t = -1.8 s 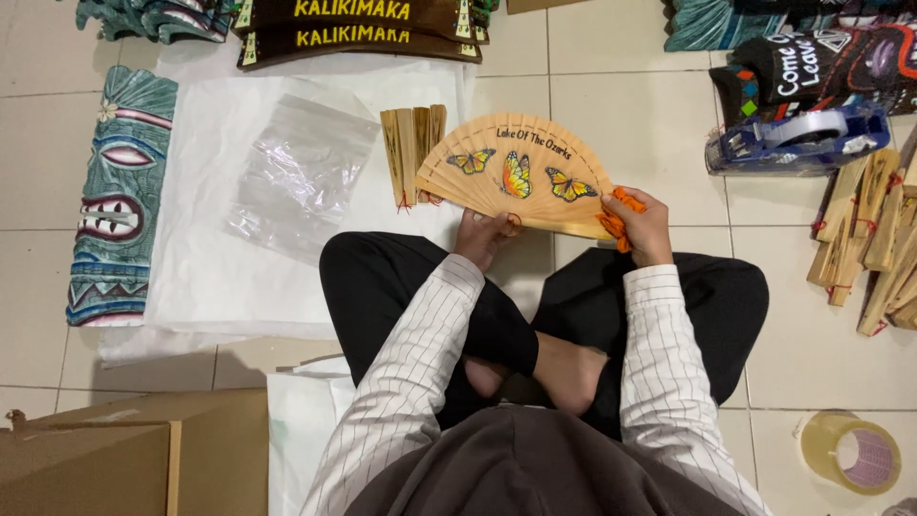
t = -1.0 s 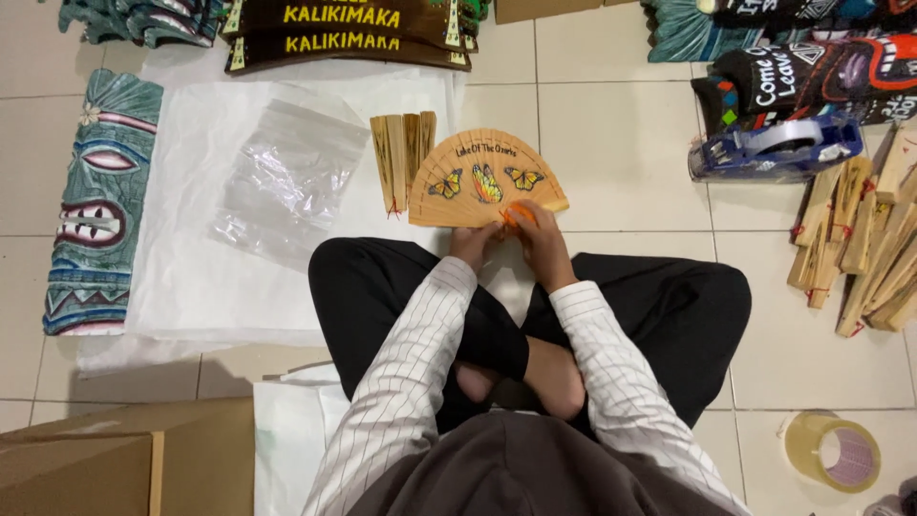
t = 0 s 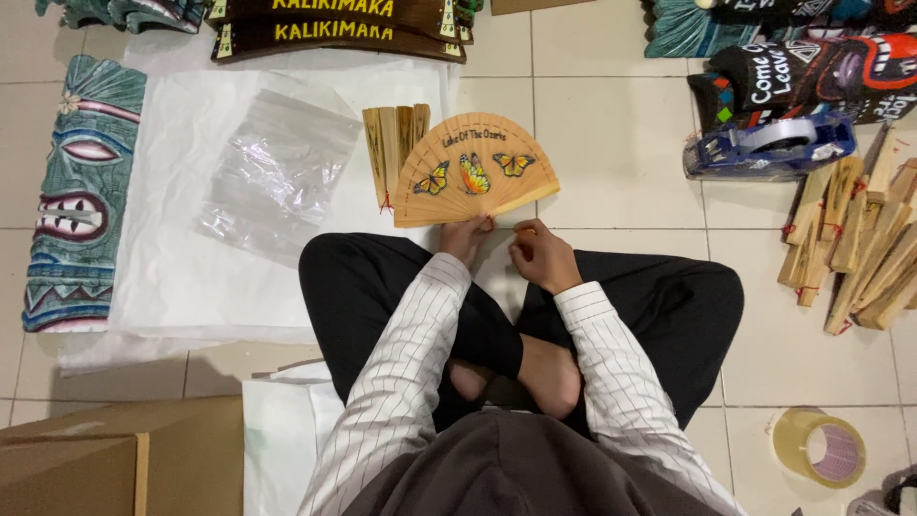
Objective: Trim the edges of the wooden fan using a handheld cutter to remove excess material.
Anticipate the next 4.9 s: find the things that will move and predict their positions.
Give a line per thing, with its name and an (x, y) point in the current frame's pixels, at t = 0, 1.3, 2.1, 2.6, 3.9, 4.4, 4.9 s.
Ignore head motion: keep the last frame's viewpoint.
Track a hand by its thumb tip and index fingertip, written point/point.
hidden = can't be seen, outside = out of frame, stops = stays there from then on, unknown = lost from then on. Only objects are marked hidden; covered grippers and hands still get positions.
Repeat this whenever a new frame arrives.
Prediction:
wooden folding fan with butterflies: (474, 169) (489, 173) (478, 170) (499, 175) (485, 175) (489, 180) (540, 235)
orange cloth: (523, 247) (518, 248) (549, 260) (562, 233) (536, 201) (601, 204) (617, 206)
left hand: (488, 215)/(482, 210) (499, 215)/(491, 210) (487, 204)/(474, 195) (500, 207)/(487, 193) (520, 214)/(504, 212) (518, 221)/(506, 214) (520, 236)/(521, 227)
right hand: (509, 249)/(516, 253) (509, 229)/(512, 227) (536, 243)/(539, 242) (570, 191)/(568, 207) (540, 216)/(527, 209) (608, 197)/(617, 186) (639, 196)/(636, 186)

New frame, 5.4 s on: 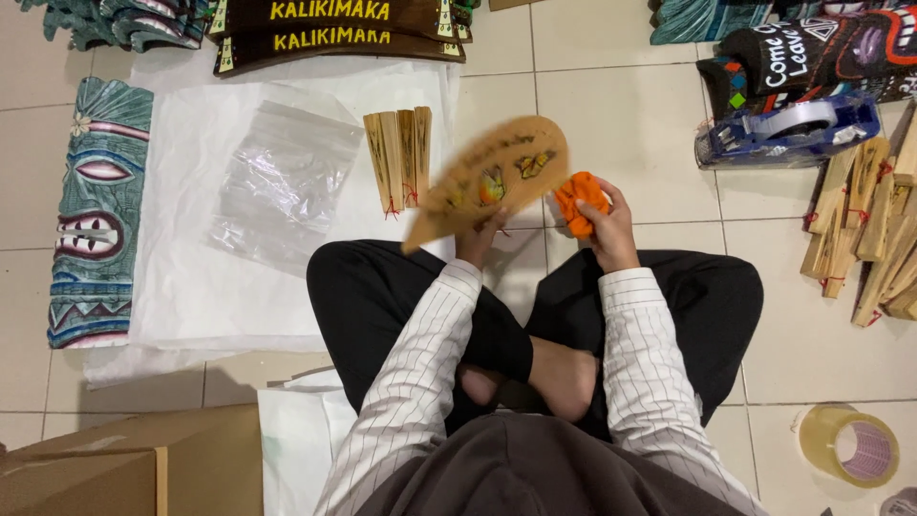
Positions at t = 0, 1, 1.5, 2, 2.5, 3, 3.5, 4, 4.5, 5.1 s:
wooden folding fan with butterflies: (490, 179) (495, 187) (502, 190) (476, 183) (470, 187) (472, 187) (471, 187) (477, 189) (481, 188) (543, 224)
orange cloth: (579, 201) (587, 183) (607, 194) (540, 212) (537, 215) (553, 214) (567, 216) (562, 208) (554, 205) hidden
left hand: (510, 212)/(496, 205) (508, 229)/(497, 223) (509, 226)/(497, 218) (494, 224)/(484, 219) (496, 219)/(483, 217) (492, 222)/(478, 215) (495, 221)/(481, 214) (496, 223)/(481, 216) (502, 226)/(491, 219) (512, 224)/(514, 201)
right hand: (577, 198)/(596, 177) (596, 203)/(586, 175) (617, 195)/(614, 178) (543, 238)/(529, 219) (540, 237)/(523, 220) (550, 233)/(544, 211) (563, 233)/(557, 211) (562, 222)/(549, 203) (555, 225)/(540, 206) (598, 188)/(563, 186)

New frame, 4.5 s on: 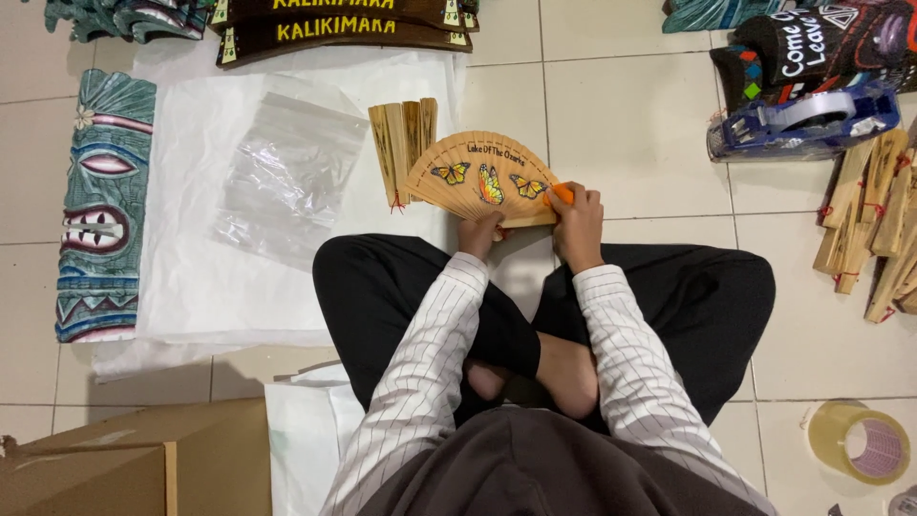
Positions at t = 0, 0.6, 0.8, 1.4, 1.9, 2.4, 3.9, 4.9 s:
wooden folding fan with butterflies: (487, 176) (551, 212) (545, 206) (568, 229) (499, 164) (501, 169) (490, 181) (494, 177)
orange cloth: (562, 193) hidden hidden hidden (599, 214) (597, 199) (551, 203) (589, 198)
left hand: (509, 215)/(498, 208) (519, 212)/(522, 188) (524, 200)/(484, 166) (511, 214)/(518, 216) (502, 210)/(489, 193) (519, 216)/(509, 194) (514, 221)/(507, 218) (513, 212)/(496, 207)
right hand: (563, 214)/(547, 195) (607, 175)/(571, 174) (595, 170)/(559, 177) (599, 187)/(592, 198) (581, 192)/(591, 193) (571, 181)/(585, 188) (556, 215)/(544, 199) (596, 213)/(585, 199)

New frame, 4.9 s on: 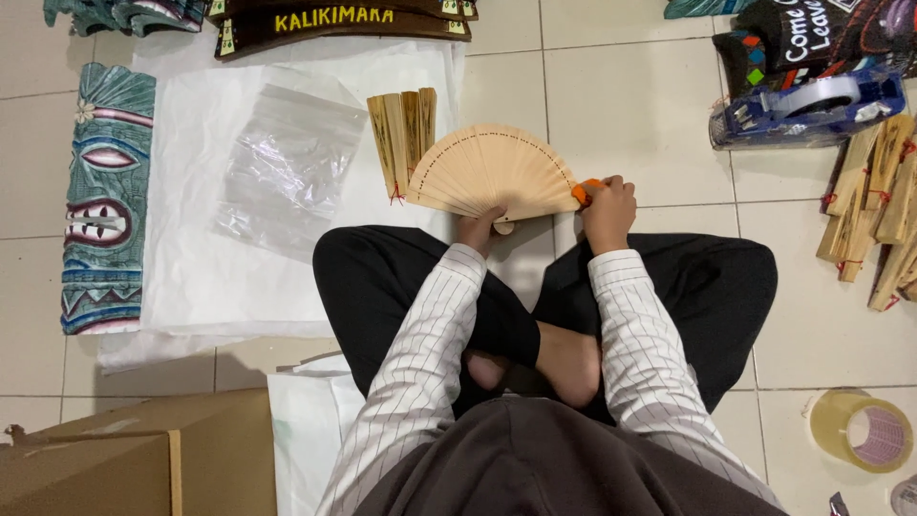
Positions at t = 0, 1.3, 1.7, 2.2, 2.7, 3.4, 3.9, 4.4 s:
wooden folding fan with butterflies: (491, 171) (499, 165) (485, 169) (482, 166) (478, 166) (488, 177) (500, 184) (506, 188)
orange cloth: (587, 191) (528, 198) (566, 191) (575, 203) (570, 205) (585, 194) (559, 192) (564, 201)
left hand: (510, 206)/(494, 201) (513, 201)/(501, 201) (502, 197)/(490, 198) (500, 207)/(485, 200) (506, 206)/(486, 190) (505, 217)/(487, 199) (510, 213)/(496, 202) (501, 223)/(493, 208)
right hand: (594, 206)/(583, 191) (519, 206)/(510, 198) (571, 210)/(561, 193) (577, 222)/(575, 205) (569, 216)/(574, 201) (581, 211)/(580, 196) (556, 198)/(563, 184) (560, 218)/(559, 207)

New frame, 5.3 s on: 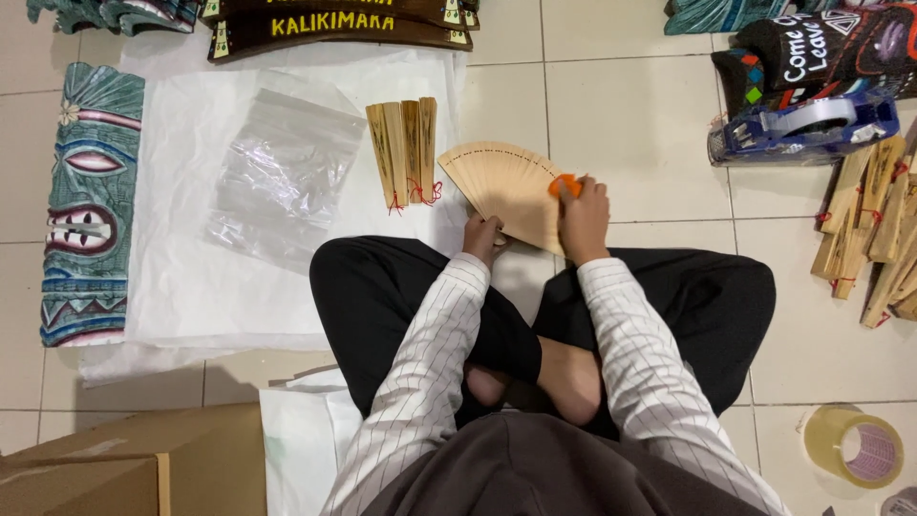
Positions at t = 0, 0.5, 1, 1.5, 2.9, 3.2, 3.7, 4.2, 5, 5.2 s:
wooden folding fan with butterflies: (507, 191) (512, 187) (513, 188) (522, 180) (535, 187) (533, 193) (531, 196) stops
orange cloth: (565, 186) (563, 171) (561, 172) (592, 185) (589, 195) (589, 198) (589, 200) (590, 203) (607, 187) (529, 199)
left hand: (503, 222)/(498, 213) (510, 219)/(488, 195) (505, 220)/(472, 193) (493, 192)/(467, 177) (523, 214)/(495, 185) (528, 222)/(496, 191) (531, 234)/(495, 188) (533, 234)/(491, 190) (533, 238)/(494, 192) (532, 241)/(494, 194)
right hand: (561, 200)/(559, 190) (572, 187)/(565, 172) (561, 182)/(554, 174) (593, 201)/(593, 177) (565, 214)/(591, 185) (563, 219)/(591, 189) (565, 221)/(594, 192) (564, 220)/(595, 195) (602, 204)/(605, 183) (533, 212)/(527, 195)

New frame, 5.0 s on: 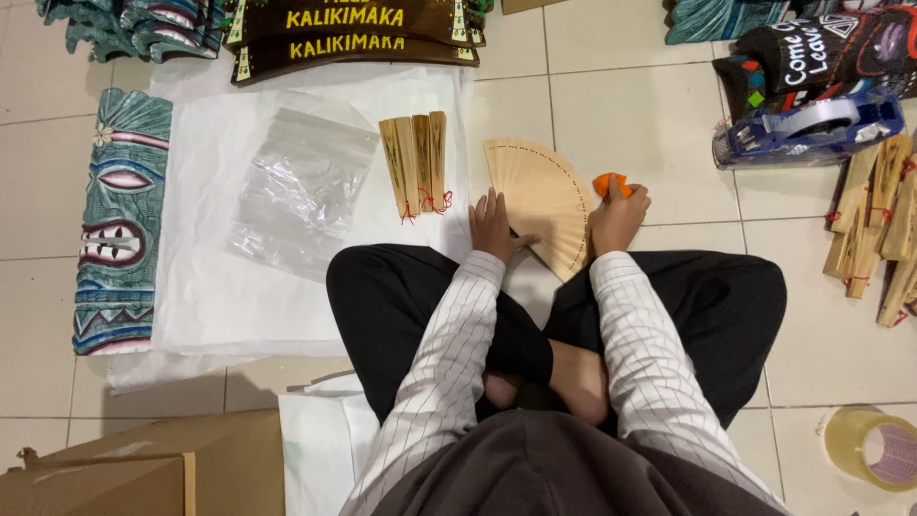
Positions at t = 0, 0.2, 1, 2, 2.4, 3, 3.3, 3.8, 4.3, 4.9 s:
wooden folding fan with butterflies: (539, 201) (536, 200) (542, 201) (539, 199) (539, 193) (539, 197) (533, 201) (533, 213) (539, 219) (545, 219)
orange cloth: (612, 185) (534, 198) (595, 176) (595, 179) (530, 199) (612, 193) (666, 182) (631, 202) (541, 206) (601, 192)
left hand: (540, 237)/(500, 192) (538, 240)/(501, 195) (530, 235)/(495, 195) (516, 200)/(505, 192) (511, 201)/(499, 193) (509, 191)/(496, 190) (500, 188)/(488, 189) (474, 194)/(514, 200) (496, 209)/(512, 210) (496, 201)/(505, 196)
right hand: (607, 201)/(609, 182) (538, 210)/(532, 194) (596, 186)/(599, 168) (595, 191)/(598, 172) (528, 210)/(519, 203) (611, 186)/(617, 174) (690, 167)/(687, 158) (641, 196)/(653, 183) (538, 218)/(532, 206) (608, 192)/(608, 179)

